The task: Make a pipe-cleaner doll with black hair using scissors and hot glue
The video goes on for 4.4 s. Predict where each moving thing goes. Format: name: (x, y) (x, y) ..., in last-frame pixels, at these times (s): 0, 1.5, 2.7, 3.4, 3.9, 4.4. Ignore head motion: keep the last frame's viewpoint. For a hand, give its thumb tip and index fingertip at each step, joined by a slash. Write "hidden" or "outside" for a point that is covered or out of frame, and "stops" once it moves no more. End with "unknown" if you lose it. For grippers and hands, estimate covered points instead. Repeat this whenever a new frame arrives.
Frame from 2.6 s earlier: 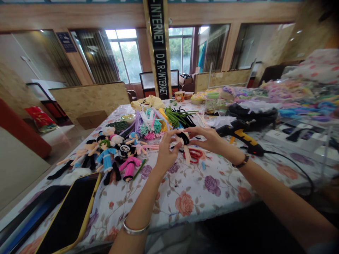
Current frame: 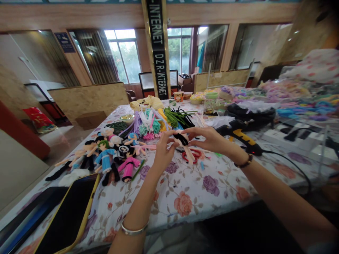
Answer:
right hand: (189, 143)/(181, 134) (187, 142)/(180, 132) (192, 140)/(184, 140) (195, 145)/(190, 149) (195, 144)/(190, 149) (192, 145)/(185, 143)

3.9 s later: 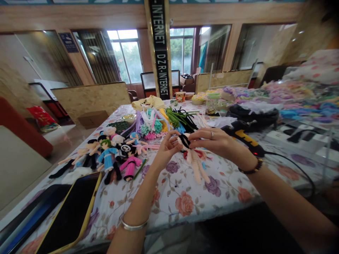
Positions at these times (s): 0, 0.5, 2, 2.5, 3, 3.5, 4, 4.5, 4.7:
peach pipe-cleaner doll with black hair: (189, 149) (188, 148) (186, 139) (185, 139) (185, 139) (184, 139) (181, 136) stops
left hand: (184, 145)/(179, 136) (184, 144)/(178, 135) (180, 142)/(181, 136) (181, 144)/(179, 136) (181, 144)/(182, 139) (180, 144)/(180, 138) (179, 138)/(175, 128) (185, 143)/(176, 127) (184, 143)/(176, 128)
right hand: (197, 144)/(192, 149) (194, 144)/(187, 143) (190, 144)/(184, 131) (190, 142)/(185, 130) (187, 140)/(184, 132) (185, 139)/(182, 132) (186, 136)/(180, 124) (185, 136)/(181, 125) (184, 137)/(181, 128)

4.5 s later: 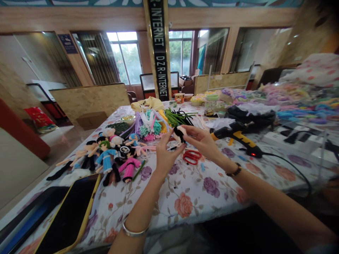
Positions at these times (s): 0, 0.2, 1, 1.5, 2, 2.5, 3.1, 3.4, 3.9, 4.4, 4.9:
peach pipe-cleaner doll with black hair: (180, 136) (179, 137) (181, 139) (178, 141) (179, 145) stops
left hand: (184, 144)/(175, 129) (183, 144)/(175, 130) (181, 144)/(179, 133) (180, 140)/(171, 127) (172, 136)/(172, 137) (169, 139)/(171, 139) (169, 136)/(170, 137) (175, 138)/(174, 135) (173, 136)/(175, 134) (177, 138)/(175, 131) (177, 138)/(172, 136)
right hand: (184, 137)/(180, 127) (183, 139)/(180, 130) (184, 136)/(183, 132) (182, 141)/(178, 129) (181, 147)/(175, 135) (182, 147)/(173, 138) (180, 147)/(172, 136) (181, 149)/(174, 136) (181, 149)/(175, 137) (182, 144)/(177, 131) (186, 146)/(178, 140)

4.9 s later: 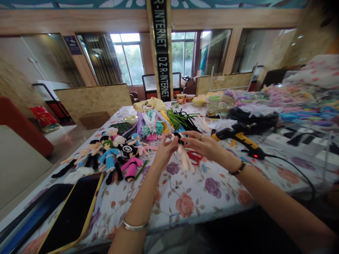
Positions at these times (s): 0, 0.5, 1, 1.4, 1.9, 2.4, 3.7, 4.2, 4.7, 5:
peach pipe-cleaner doll with black hair: (181, 145) (184, 148) (185, 146) (184, 144) (178, 142) (168, 141) (170, 147) (171, 147) (162, 143) (166, 144)
left hand: (179, 138)/(175, 136) (182, 139)/(175, 139) (184, 142)/(176, 138) (183, 143)/(173, 137) (176, 139)/(166, 133) (170, 137)/(165, 133) (171, 139)/(168, 137) (171, 139)/(169, 136) (166, 137)/(163, 136) (166, 138)/(163, 137)
right hand: (188, 146)/(180, 141) (195, 147)/(185, 142) (196, 147)/(187, 141) (197, 146)/(187, 143) (186, 146)/(180, 143) (170, 158)/(166, 156) outside (85, 234)/(94, 202) (151, 147)/(150, 137) (166, 147)/(164, 135)

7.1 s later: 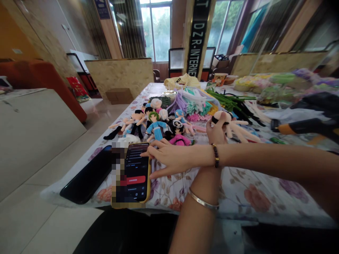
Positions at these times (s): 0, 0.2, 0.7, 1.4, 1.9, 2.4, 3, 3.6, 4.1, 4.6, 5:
peach pipe-cleaner doll with black hair: (228, 123) (228, 123) (227, 123) (230, 123) (236, 125) (259, 126) (270, 119) (269, 114) (261, 119) (255, 120) (231, 115)
left hand: (225, 110)/(219, 114) (224, 112)/(219, 115) (226, 112)/(218, 115) (221, 113)/(225, 116) (240, 113)/(232, 116) (263, 116)/(257, 120) (277, 120)/(262, 110) (275, 121)/(261, 106) (265, 113)/(255, 104) (250, 109)/(245, 103) (219, 109)/(218, 105)
right hand: (149, 181)/(145, 156) (150, 182)/(144, 158) (158, 195)/(147, 169) (179, 151)/(173, 134) (233, 121)/(226, 110) (251, 126)/(247, 112) (264, 124)/(263, 102) (263, 124)/(272, 105) (261, 126)/(263, 103) (261, 125)/(265, 100) (257, 119)/(251, 118)

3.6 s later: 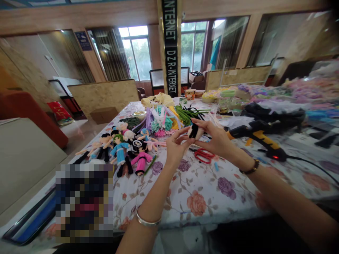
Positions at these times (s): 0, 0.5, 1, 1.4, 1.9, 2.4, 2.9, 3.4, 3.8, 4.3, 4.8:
peach pipe-cleaner doll with black hair: (194, 134) (191, 138) (187, 139) (177, 134) (170, 129) (171, 129) (171, 129) stops
black pipe cleaner: hidden hidden hidden hidden hidden hidden hidden hidden hidden (201, 119) (204, 113)
left hand: (197, 140)/(189, 128) (191, 134)/(188, 126) (182, 131)/(181, 126) (166, 131)/(166, 127) (160, 131)/(159, 130) (161, 131)/(162, 130) (161, 131)/(162, 132) stops
right hand: (193, 142)/(195, 127) (193, 143)/(187, 126) (192, 142)/(187, 125) (204, 133)/(201, 132) (201, 142)/(194, 141) (200, 141)/(191, 140) (210, 133)/(206, 130) (210, 128)/(207, 125) (211, 126)/(210, 126) (206, 128)/(208, 126) (216, 119)/(214, 115)

